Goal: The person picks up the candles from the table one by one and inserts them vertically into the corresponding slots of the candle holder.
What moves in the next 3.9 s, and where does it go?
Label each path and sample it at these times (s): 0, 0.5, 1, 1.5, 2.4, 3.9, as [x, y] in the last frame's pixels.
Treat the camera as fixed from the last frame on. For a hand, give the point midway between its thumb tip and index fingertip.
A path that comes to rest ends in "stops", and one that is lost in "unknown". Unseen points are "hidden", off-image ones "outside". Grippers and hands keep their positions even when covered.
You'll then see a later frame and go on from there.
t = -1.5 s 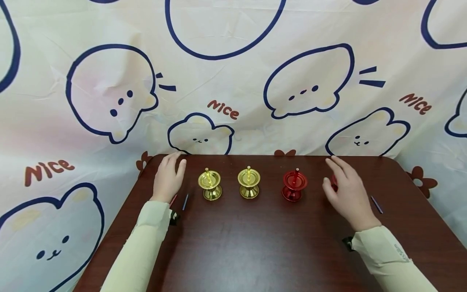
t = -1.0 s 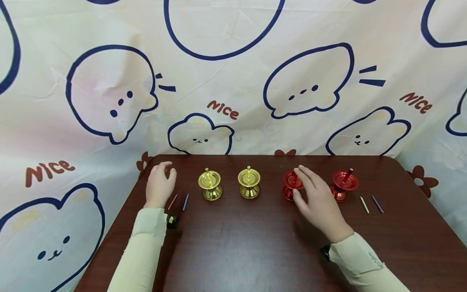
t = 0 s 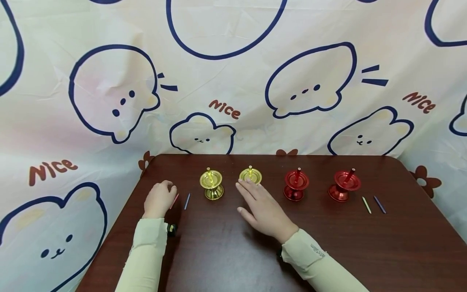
left hand: [168, 186] [171, 193] [174, 196] [173, 200] [175, 199] [174, 195]
right hand: [232, 197] [220, 196] [214, 190] [212, 186] unknown

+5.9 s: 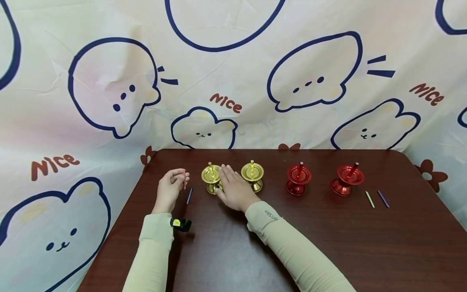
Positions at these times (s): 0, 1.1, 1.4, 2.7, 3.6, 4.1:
red candle: [185, 180] [191, 177] [192, 175] [202, 165] [207, 158] [209, 160]
left hand: [180, 172] [187, 169] [188, 166] [197, 156] [200, 150] [201, 151]

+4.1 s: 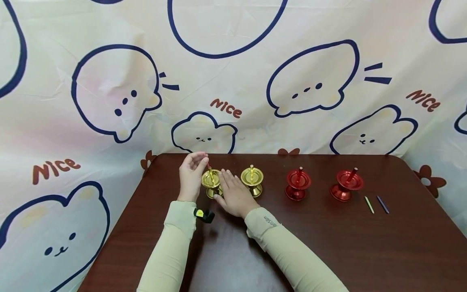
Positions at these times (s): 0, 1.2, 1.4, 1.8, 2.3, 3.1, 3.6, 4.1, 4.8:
left hand: [201, 155] [204, 158] [205, 158] [205, 159] [204, 159] [201, 159] [196, 164] [193, 170] [189, 176]

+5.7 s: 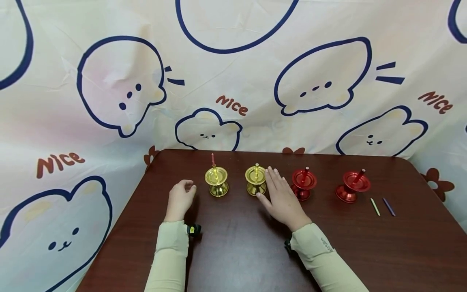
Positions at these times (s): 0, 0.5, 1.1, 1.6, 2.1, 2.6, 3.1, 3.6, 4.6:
blue candle: hidden hidden [194, 191] [194, 192] [194, 193] [195, 192] [195, 191] [194, 191] [198, 181]
left hand: [189, 183] [188, 189] [191, 191] [191, 194] [190, 194] [189, 193] [189, 190] [189, 183] [195, 174]

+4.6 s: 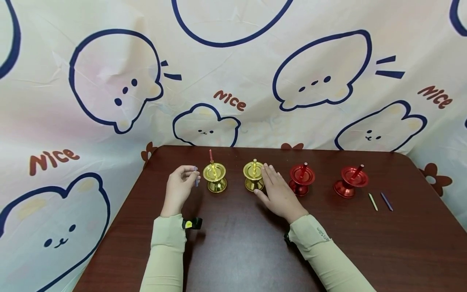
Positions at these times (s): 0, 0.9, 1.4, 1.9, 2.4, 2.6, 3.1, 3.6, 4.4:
blue candle: [196, 178] [215, 177] [218, 178] [226, 174] [234, 166] [237, 163] [243, 157] [248, 154] [254, 152]
left hand: [193, 170] [210, 170] [215, 171] [222, 169] [229, 159] [232, 156] [238, 151] [243, 147] [248, 147]

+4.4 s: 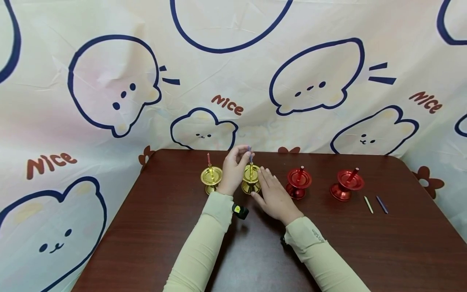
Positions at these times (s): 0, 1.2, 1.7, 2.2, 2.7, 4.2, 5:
left hand: [246, 150] [248, 153] [248, 153] [245, 154] [240, 162] [280, 189] [290, 193]

